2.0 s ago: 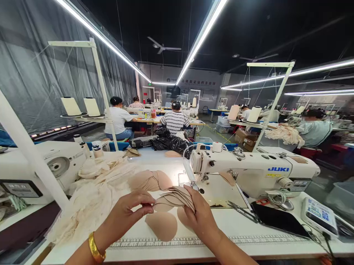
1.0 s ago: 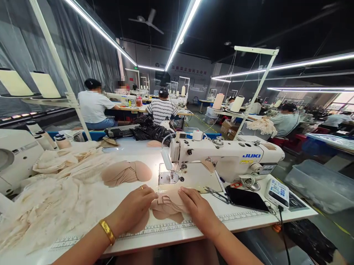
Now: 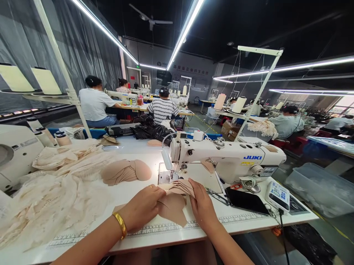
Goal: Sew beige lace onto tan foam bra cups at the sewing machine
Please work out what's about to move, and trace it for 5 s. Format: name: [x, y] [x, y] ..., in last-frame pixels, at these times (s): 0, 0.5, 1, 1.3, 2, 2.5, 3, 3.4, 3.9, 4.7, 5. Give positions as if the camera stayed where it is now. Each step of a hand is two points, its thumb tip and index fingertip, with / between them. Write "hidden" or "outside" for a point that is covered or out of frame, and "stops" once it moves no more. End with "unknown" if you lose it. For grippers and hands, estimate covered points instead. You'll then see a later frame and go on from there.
fanned stack of tan foam bra cups: [177, 191] [183, 192] [174, 201] [175, 202] [173, 195] [173, 193] [177, 196] [171, 199] [177, 196] [165, 209] [165, 209]
small stack of tan foam bra cups: [135, 217] [134, 216] [124, 209] stops
overlapping pile of tan foam bra cups: [126, 172] [126, 172] [126, 172] [126, 172] [126, 172] [126, 172] [126, 172] [126, 172] [126, 172] [134, 174] [134, 172]
left hand: [154, 203]/[163, 201] [120, 203]/[131, 197] [155, 203]/[169, 190] [163, 198]/[169, 195] [163, 193]/[163, 192] [163, 189]/[162, 189] [120, 197]/[129, 193] [140, 224]/[151, 209] [156, 212]/[168, 205] [121, 174]/[132, 160] [129, 171]/[141, 161]
right hand: [194, 194]/[188, 179] [196, 196]/[194, 180] [191, 205]/[183, 189] [190, 207]/[181, 190] [192, 204]/[190, 190] [192, 197]/[188, 190] [195, 195]/[189, 192] [186, 191]/[181, 191] [194, 197]/[186, 193] [154, 191]/[147, 183] [142, 180]/[143, 164]

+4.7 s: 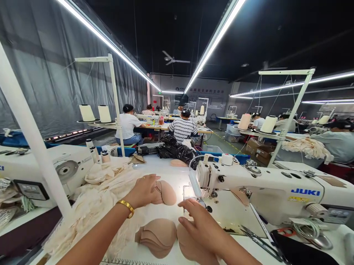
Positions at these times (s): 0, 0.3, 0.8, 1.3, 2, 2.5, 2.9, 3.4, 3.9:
fanned stack of tan foam bra cups: [191, 243] [191, 243] [191, 243] [191, 243] [191, 243] [191, 243] [197, 238] [195, 243] [195, 243]
overlapping pile of tan foam bra cups: [161, 193] [162, 192] [163, 190] [153, 191] [153, 191] [153, 191] [153, 191] [153, 191] [148, 192]
left hand: [151, 192]/[160, 178] [158, 190]/[167, 180] [166, 179]/[170, 182] [164, 206]/[171, 201] [140, 229]/[153, 226] [192, 205]/[197, 208] [145, 215]/[152, 210] [138, 209]/[144, 197] [138, 204]/[142, 185]
right hand: [184, 216]/[178, 207] [169, 201]/[170, 183] [178, 192]/[174, 186] [189, 215]/[187, 211] [207, 224]/[203, 217] [213, 229]/[207, 215] [222, 239]/[208, 231] [220, 244]/[208, 227] [163, 205]/[158, 195]

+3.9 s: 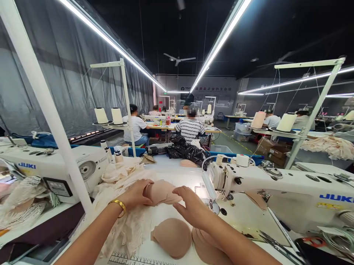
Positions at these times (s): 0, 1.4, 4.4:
fanned stack of tan foam bra cups: [209, 247] [214, 244] outside
small stack of tan foam bra cups: [173, 236] [174, 232] [175, 229]
left hand: [151, 203]/[154, 184] [159, 219]/[155, 219] unknown
right hand: [177, 206]/[171, 195] [225, 230]/[227, 239] outside

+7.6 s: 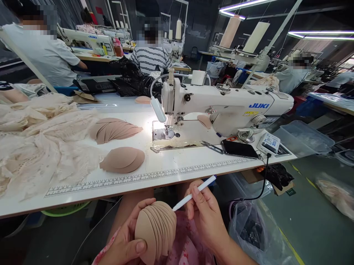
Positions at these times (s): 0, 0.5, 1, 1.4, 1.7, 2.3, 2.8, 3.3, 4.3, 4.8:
fanned stack of tan foam bra cups: [156, 230] [155, 231] [154, 231] [154, 230] [154, 230] [153, 229] [154, 230] [154, 230] [154, 205] [153, 220]
white marking pen: [194, 194] [195, 196] [193, 197] [189, 201] [189, 200] [190, 200] [184, 207] [187, 207] [184, 208] [210, 190]
left hand: [145, 239]/[154, 201] [145, 239]/[153, 200] [144, 238]/[152, 200] [143, 239]/[151, 201] [143, 238]/[151, 201] [144, 238]/[152, 201] [144, 239]/[152, 201] [145, 238]/[153, 201] [139, 204]/[155, 190] unknown
right hand: [194, 185]/[190, 196] [194, 188]/[190, 201] [191, 191]/[188, 204] [188, 194]/[185, 207] [188, 194]/[184, 207] [187, 195]/[183, 207] [184, 200]/[178, 212] [183, 204]/[178, 216] [165, 227]/[176, 192] [209, 185]/[198, 188]

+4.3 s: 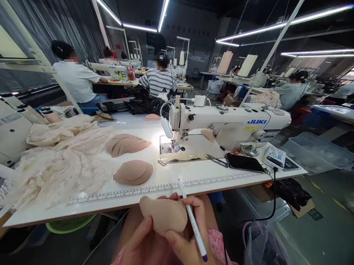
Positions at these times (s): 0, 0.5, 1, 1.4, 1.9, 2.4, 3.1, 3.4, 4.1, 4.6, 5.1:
fanned stack of tan foam bra cups: [164, 215] [163, 232] [161, 248] [162, 248] [162, 247] [161, 246] [161, 243] [161, 241] [160, 239] stops
white marking pen: [192, 219] [216, 203] [201, 202] [204, 202] [198, 207] [197, 214] [199, 214] [195, 217] [191, 219] stops
right hand: [176, 234]/[184, 204] [215, 198]/[205, 201] [199, 195]/[193, 208] [201, 196]/[195, 210] [194, 201]/[190, 215] [192, 211]/[188, 225] [195, 209]/[189, 225] [190, 214]/[185, 228] [184, 218]/[180, 233] [187, 211]/[183, 228] [185, 214]/[181, 230]

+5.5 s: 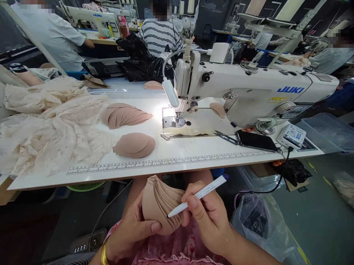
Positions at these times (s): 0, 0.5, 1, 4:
fanned stack of tan foam bra cups: [162, 206] [162, 206] [157, 202] [90, 69]
small stack of tan foam bra cups: [134, 145] [134, 145] [134, 145] [174, 217]
white marking pen: [198, 195] [195, 193] [186, 192] [193, 192]
right hand: [188, 197]/[183, 207] [189, 190]/[184, 201] [181, 192]/[175, 203] [182, 199]/[176, 181]

